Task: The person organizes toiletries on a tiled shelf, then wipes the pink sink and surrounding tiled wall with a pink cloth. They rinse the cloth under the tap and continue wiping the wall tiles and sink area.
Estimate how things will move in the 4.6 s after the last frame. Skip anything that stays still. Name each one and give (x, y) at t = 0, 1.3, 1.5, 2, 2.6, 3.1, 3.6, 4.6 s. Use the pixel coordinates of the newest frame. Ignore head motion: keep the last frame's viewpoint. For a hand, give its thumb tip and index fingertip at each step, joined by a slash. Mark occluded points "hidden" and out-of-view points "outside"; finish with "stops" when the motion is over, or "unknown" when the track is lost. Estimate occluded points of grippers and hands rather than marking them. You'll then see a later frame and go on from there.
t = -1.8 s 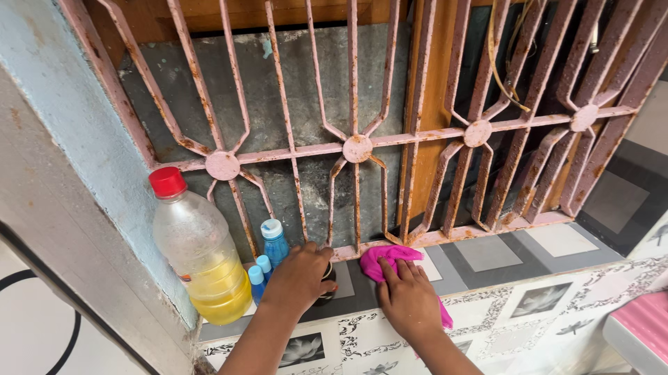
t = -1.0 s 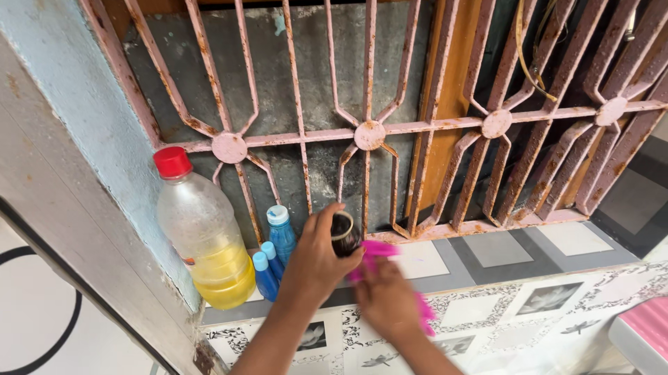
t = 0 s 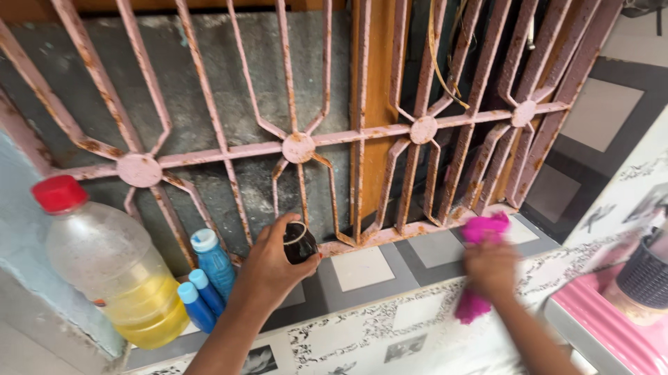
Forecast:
pink cloth: (483, 245) (635, 305) (630, 333) (641, 334) stops
black ceramic cup: (299, 243) (466, 234) (486, 231) (516, 232) (528, 225) stops
light blue ribbed bottle: (214, 261) (214, 261) (214, 261) (214, 261) (214, 261) (214, 261) (292, 250) (438, 228)
left hand: (321, 260)/(295, 217) (490, 255)/(462, 219) (507, 251)/(485, 209) (529, 243)/(511, 210) (482, 236)/(480, 228) (246, 274)/(250, 257) (183, 265)/(169, 237) (441, 223)/(446, 200)
right hand: (472, 246)/(484, 241) outside/(658, 297) (614, 300)/(602, 280) (509, 253)/(529, 229) (503, 243)/(530, 212) (268, 301)/(264, 265) (197, 278)/(202, 256) (433, 237)/(452, 216)

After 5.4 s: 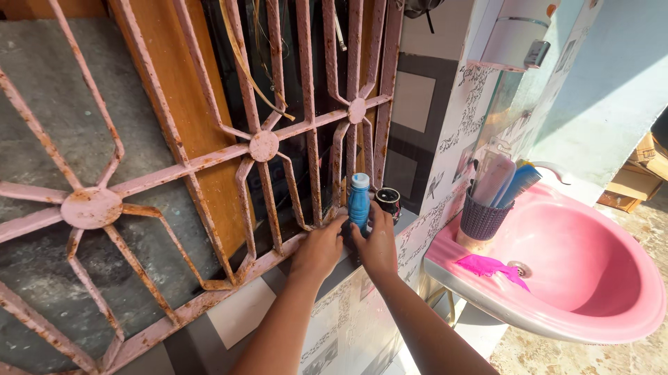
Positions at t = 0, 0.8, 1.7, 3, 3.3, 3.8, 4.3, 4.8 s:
pair of small dark blue bottles: outside outside (135, 361) (340, 221) (338, 225) (354, 215) stops
left hand: (341, 239)/(344, 216) (199, 280)/(201, 276) (61, 335)/(67, 308) (342, 238)/(325, 222) (342, 244)/(324, 222) (337, 240)/(338, 223) (476, 246)/(481, 231) (471, 220)/(462, 196)
right hand: (353, 224)/(371, 199) (209, 332)/(223, 277) outside/(147, 334) (350, 235)/(350, 218) (346, 242)/(350, 224) (417, 254)/(411, 234) (517, 243)/(517, 234) (494, 212)/(509, 184)

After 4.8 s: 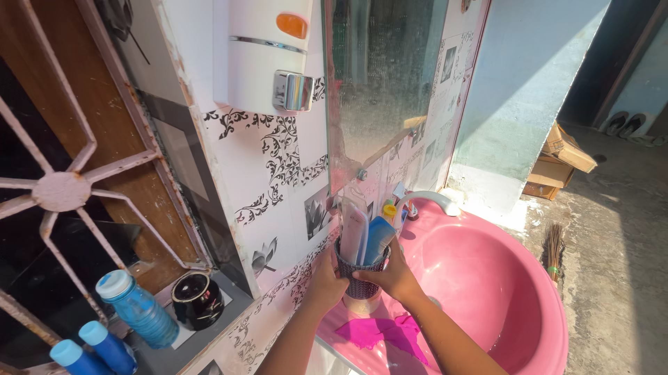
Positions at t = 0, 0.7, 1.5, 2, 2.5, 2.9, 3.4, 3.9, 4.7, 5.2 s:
round translucent plastic container: (361, 302) (362, 298) (367, 286) (388, 271) (320, 311) (206, 370) outside outside outside outside
gray woven holder with combs: (361, 274) (429, 294) (439, 321) (443, 344) stops
left hand: (342, 279)/(333, 246) (367, 302)/(352, 268) (382, 301)/(358, 260) (401, 292)/(375, 243) (340, 352)/(292, 256) outside/(176, 291) outside outside outside outside
right hand: (357, 276)/(382, 230) (419, 292)/(440, 268) (432, 325)/(454, 302) (461, 316)/(502, 296) (445, 371)/(438, 306) outside/(425, 339) outside/(212, 360) outside outside outside/(208, 369)

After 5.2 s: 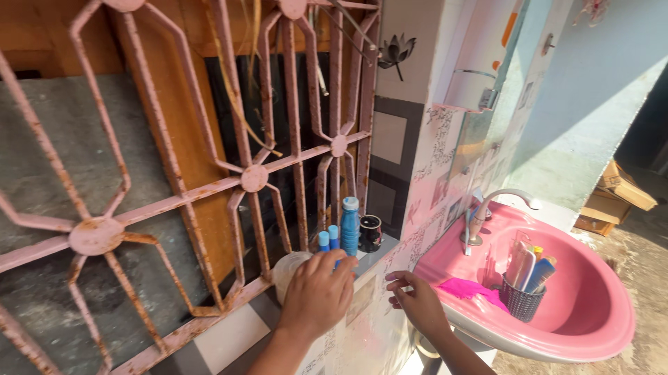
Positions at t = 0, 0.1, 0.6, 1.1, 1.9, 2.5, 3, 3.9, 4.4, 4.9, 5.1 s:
pink cloth: (470, 291) (470, 291) (470, 291) (476, 296) (346, 330) outside outside (459, 316) (464, 292) (479, 301) (479, 301)
left hand: (352, 277)/(352, 262) (386, 283)/(383, 276) (442, 291)/(440, 286) (432, 295)/(426, 276) (335, 277)/(319, 283) outside/(60, 368) outside (384, 274)/(382, 272) (462, 270)/(459, 269) (538, 261)/(540, 247) (582, 257)/(585, 236)
right hand: (397, 290)/(389, 279) (421, 295)/(414, 283) (469, 318)/(472, 294) (470, 281)/(472, 274) (349, 321)/(346, 294) outside outside (455, 311)/(447, 298) (463, 312)/(459, 293) (550, 295)/(537, 289) (596, 287)/(584, 276)

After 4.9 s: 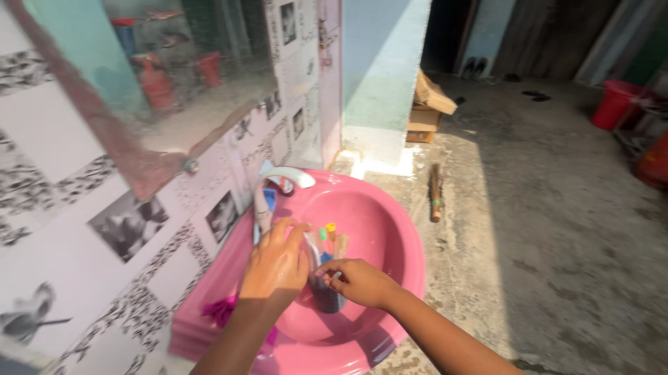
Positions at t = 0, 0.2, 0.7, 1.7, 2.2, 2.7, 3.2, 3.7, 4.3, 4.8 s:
gray woven holder with combs: (328, 293) (328, 293) (328, 293) (328, 293) (342, 277) (305, 284) outside hidden outside outside
left hand: (301, 255)/(304, 231) (356, 227)/(356, 195) (370, 224)/(370, 188) (293, 256)/(289, 241) (296, 284)/(287, 268) (296, 300)/(253, 261) outside unknown
right hand: (333, 283)/(322, 275) (376, 259)/(366, 244) (409, 237)/(405, 211) (355, 299)/(349, 283) (355, 273)/(355, 265) (333, 267)/(327, 253) outside unknown

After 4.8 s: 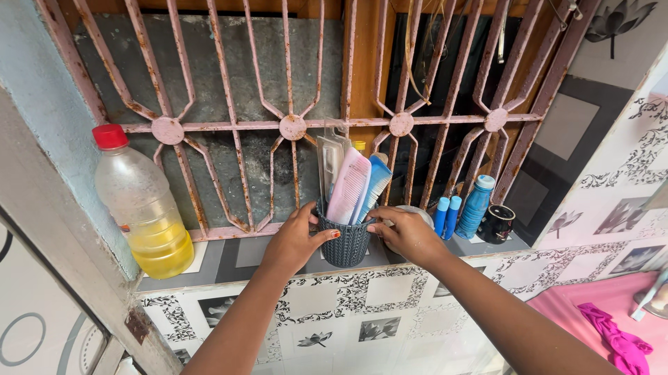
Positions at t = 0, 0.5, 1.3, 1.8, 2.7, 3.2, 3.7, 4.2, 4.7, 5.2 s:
pink cloth: (616, 340) (616, 340) (602, 324) (586, 328) outside (587, 295) (583, 351) (572, 297) (591, 320) (623, 339)
gray woven holder with combs: (344, 240) (341, 237) (326, 240) (326, 240) (326, 240) (326, 240) hidden hidden hidden hidden
left hand: (338, 235)/(311, 203) (339, 232)/(310, 175) (574, 276)/(603, 265) (578, 301)/(582, 289) (554, 294)/(559, 284) (550, 284)/(560, 271) (551, 289)/(559, 277) (555, 286)/(562, 274) (567, 298)/(573, 285) (593, 296)/(588, 293)
right hand: (368, 230)/(370, 217) (373, 231)/(374, 210) (606, 328)/(599, 304) (618, 317)/(612, 305) outside (611, 306)/(603, 294) outside/(606, 360) (587, 292)/(591, 278) (605, 320)/(609, 306) (644, 324)/(636, 324)

